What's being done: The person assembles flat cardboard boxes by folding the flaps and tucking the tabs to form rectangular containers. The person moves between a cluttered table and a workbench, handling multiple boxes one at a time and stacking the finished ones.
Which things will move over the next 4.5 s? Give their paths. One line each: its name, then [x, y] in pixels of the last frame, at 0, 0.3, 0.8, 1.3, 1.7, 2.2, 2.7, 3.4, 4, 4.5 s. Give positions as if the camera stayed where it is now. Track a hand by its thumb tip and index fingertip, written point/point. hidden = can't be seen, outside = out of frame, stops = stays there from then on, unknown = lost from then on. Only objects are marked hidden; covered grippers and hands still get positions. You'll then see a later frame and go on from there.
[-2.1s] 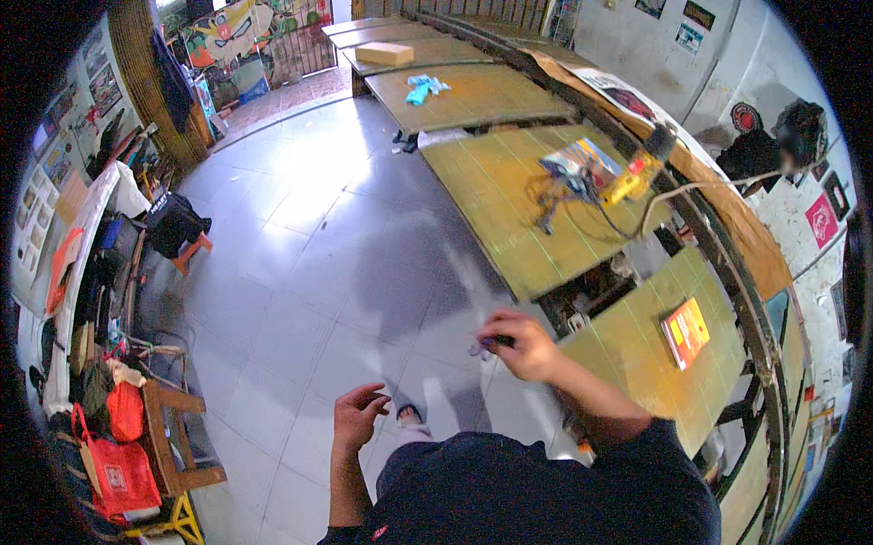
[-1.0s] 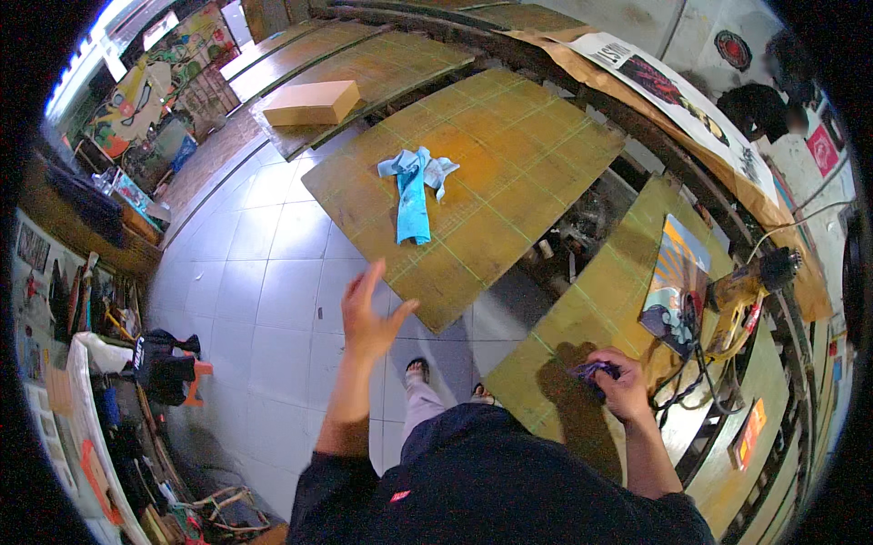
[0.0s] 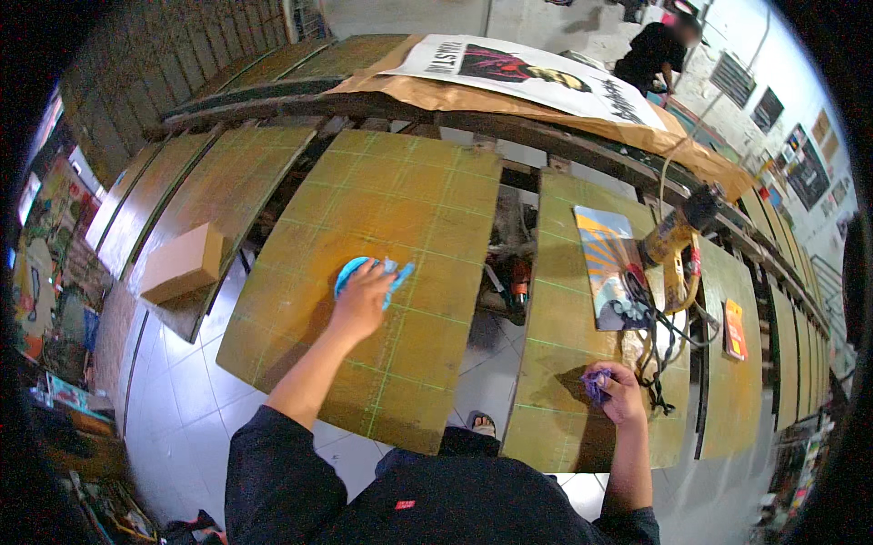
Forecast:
light blue cloth: [368, 278] [356, 231] [420, 226] [444, 332] [372, 328] [372, 328] [372, 328] hidden hidden hidden
crumpled purple rag: [597, 386] [596, 380] [596, 380] [598, 380] [539, 358] [275, 306] [254, 302] hidden hidden hidden
closed brown cardboard box: [181, 263] [181, 263] [181, 263] [181, 263] [181, 263] [181, 263] [181, 263] [109, 339] [91, 452] hidden
left hand: [387, 285]/[392, 270] [373, 224]/[377, 211] [417, 224]/[425, 216] [431, 322]/[435, 300] [343, 362]/[287, 338] [232, 449]/[210, 451] [159, 326]/[143, 322] [108, 387]/[113, 382] [98, 450]/[104, 454] [88, 483]/[91, 484]
right hand: [598, 381]/[594, 369] [596, 375]/[593, 366] [595, 376]/[592, 365] [597, 375]/[596, 361] [540, 347]/[541, 335] [295, 303]/[295, 281] [229, 283]/[217, 226] [121, 325]/[114, 302] [104, 423]/[90, 413] [80, 451]/[75, 450]

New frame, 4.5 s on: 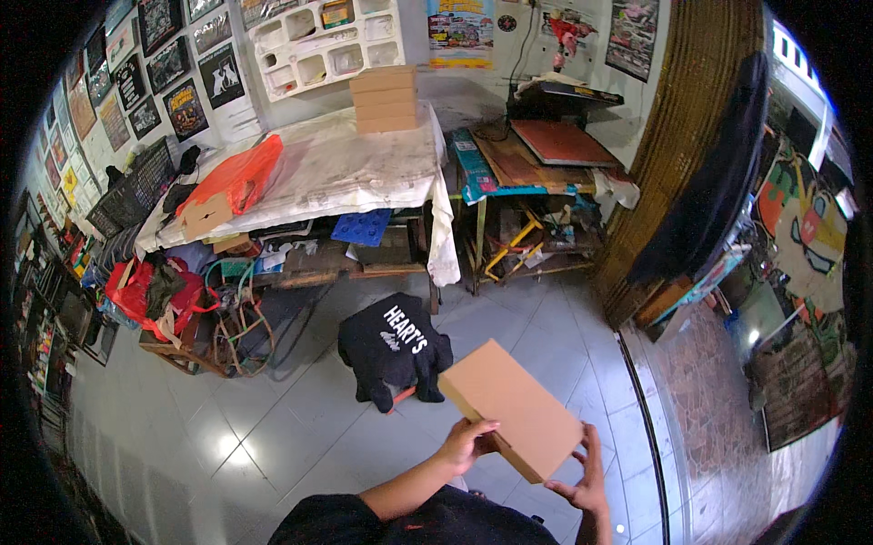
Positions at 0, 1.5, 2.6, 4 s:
closed brown cardboard box: [511, 409] [396, 63] [383, 64] [383, 64]
left hand: [494, 421]/[499, 414] [425, 176]/[407, 174] [500, 117]/[491, 84] [240, 482]/[249, 474]
right hand: [543, 490]/[590, 427] [415, 65]/[425, 54] [436, 180]/[431, 175] [227, 329]/[222, 322]

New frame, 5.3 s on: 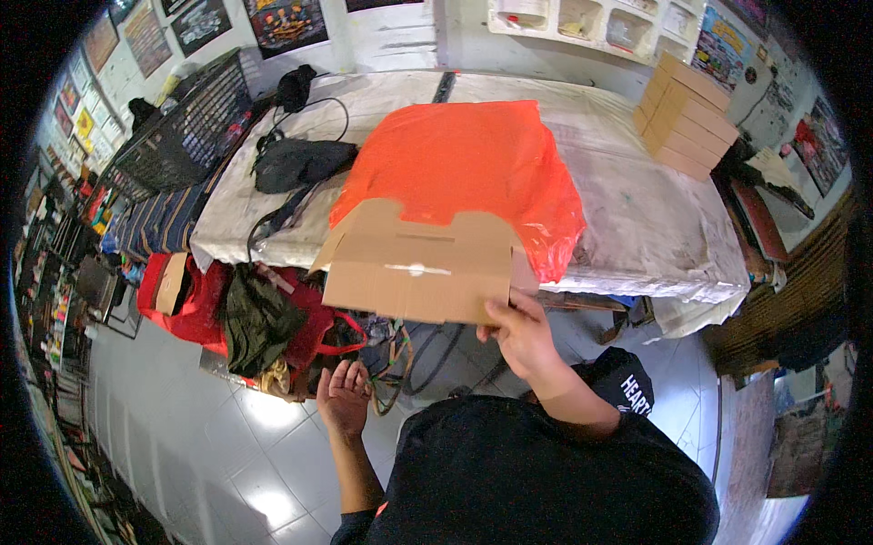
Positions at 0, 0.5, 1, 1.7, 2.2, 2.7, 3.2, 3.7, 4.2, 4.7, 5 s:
foldable brown cardboard box blank: [423, 262] [431, 324] [450, 348] [639, 430] [696, 275] [621, 185] stops
left hand: [319, 371]/[345, 363] [309, 307]/[340, 299] [338, 388]/[360, 372] [598, 465]/[600, 462] [676, 261]/[677, 259] [553, 167]/[557, 156] [571, 177]/[566, 178] [580, 183]/[575, 183] stops
right hand: [492, 301]/[483, 297] [502, 424]/[499, 419] [588, 453]/[593, 440] unknown

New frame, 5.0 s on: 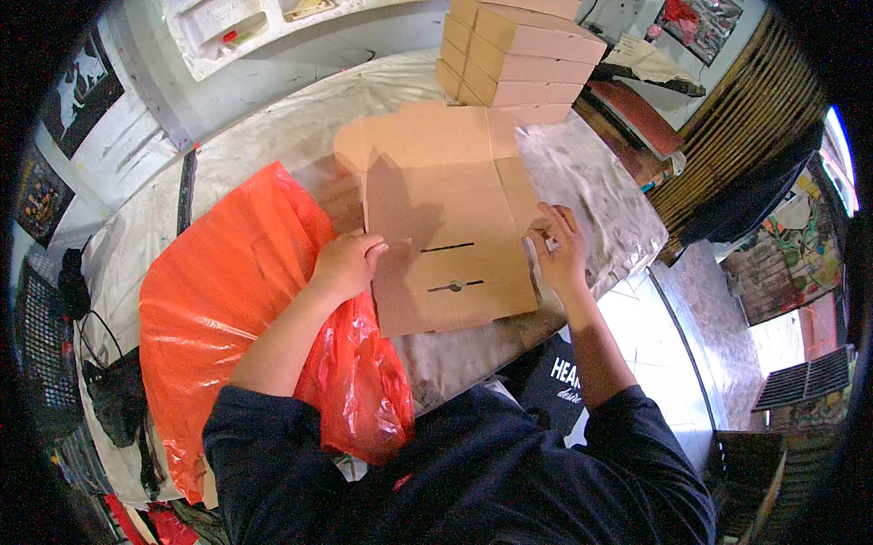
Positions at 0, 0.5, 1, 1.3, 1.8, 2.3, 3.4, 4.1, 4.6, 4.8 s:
foldable brown cardboard box blank: [441, 218] [439, 217] [438, 218] [440, 216] [441, 216] [439, 217] [440, 203] [437, 189] [438, 182] [438, 181]
left hand: [383, 248]/[379, 246] [385, 250]/[386, 246] [382, 249]/[388, 239] [374, 278]/[386, 241] [371, 295]/[391, 230] [377, 288]/[387, 220] [371, 301]/[386, 221] [391, 258]/[365, 214] [389, 250]/[363, 207] [389, 250]/[361, 203]
right hand: [533, 237]/[539, 211] [520, 235]/[525, 222] [518, 239]/[518, 229] [534, 273]/[518, 229] [535, 273]/[519, 225] [535, 293]/[522, 228] [532, 282]/[526, 232] [534, 225]/[553, 196] [548, 230]/[552, 220] [541, 231]/[542, 219]

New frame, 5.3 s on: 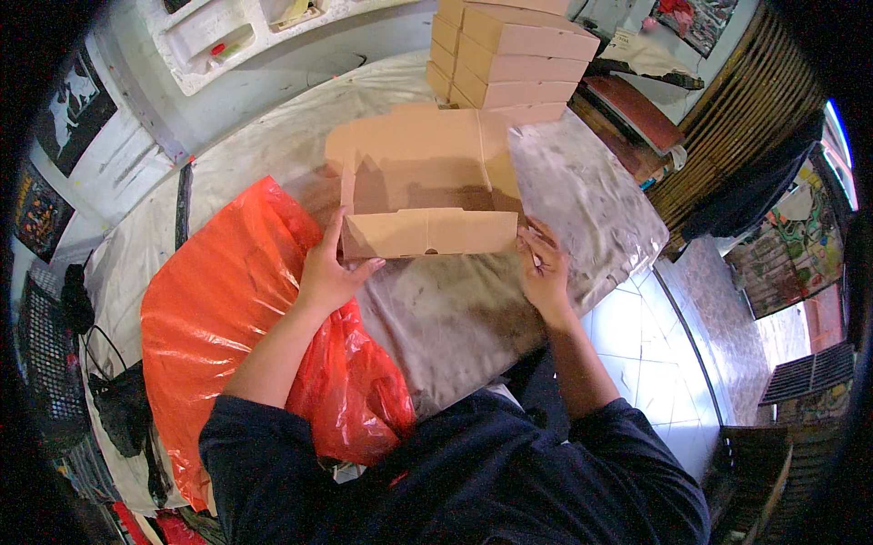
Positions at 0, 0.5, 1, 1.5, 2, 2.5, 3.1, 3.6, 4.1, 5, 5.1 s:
foldable brown cardboard box blank: [423, 184] [419, 184] [416, 185] [463, 276] [469, 293] [488, 332] [550, 347] [535, 335] [519, 299] [515, 329] [513, 319]
left hand: [380, 260]/[338, 201] [376, 247]/[339, 197] [367, 262]/[366, 250] [446, 374]/[455, 365] [412, 286]/[393, 286] [404, 328]/[395, 306] [435, 361]/[441, 329] [398, 346]/[429, 316] [418, 285]/[424, 257] [398, 307]/[421, 274] [397, 289]/[420, 263]
right hand: [522, 241]/[522, 226] [494, 259]/[502, 220] [481, 250]/[480, 232] [545, 353]/[537, 343] [557, 289]/[555, 274] [580, 292]/[572, 286] [657, 334]/[626, 316] [647, 299]/[618, 283] [603, 275]/[597, 261] [614, 295]/[584, 272] [619, 284]/[583, 264]

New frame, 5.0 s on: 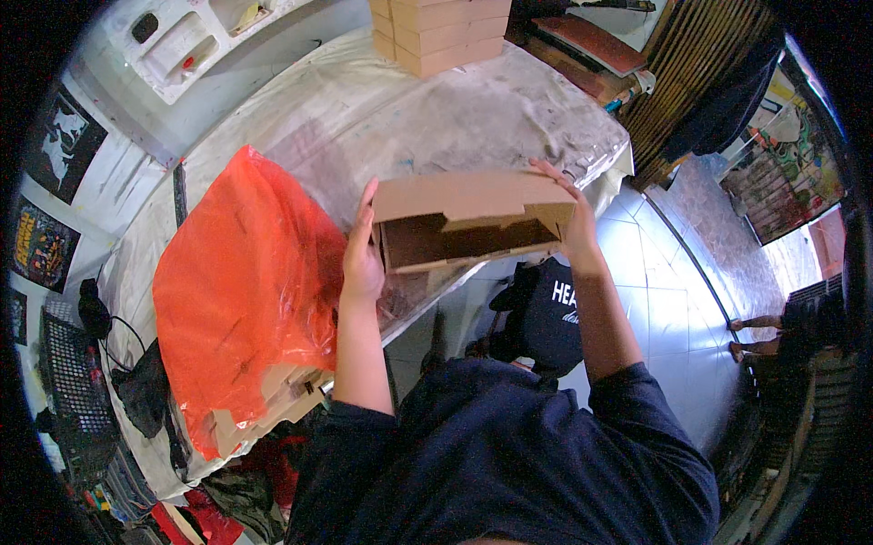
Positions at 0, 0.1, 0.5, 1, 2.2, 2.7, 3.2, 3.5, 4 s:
foldable brown cardboard box blank: [471, 221] [468, 213] [468, 195] [457, 188] [449, 222] [447, 215] [449, 219] [446, 221] [529, 130]
left hand: [358, 211]/[377, 186] [356, 197]/[377, 179] [365, 127]/[373, 159] [350, 127]/[361, 157] [425, 255]/[397, 226] [419, 246]/[397, 222] [422, 261]/[418, 240] [373, 253]/[355, 240] [516, 158]/[444, 100]
right hand: [565, 180]/[533, 167] [567, 169]/[531, 161] [565, 161]/[538, 163] [547, 170]/[528, 168] [482, 253]/[489, 224] [479, 245]/[485, 223] [489, 258]/[485, 242] [514, 255]/[534, 221] [582, 168]/[590, 144]

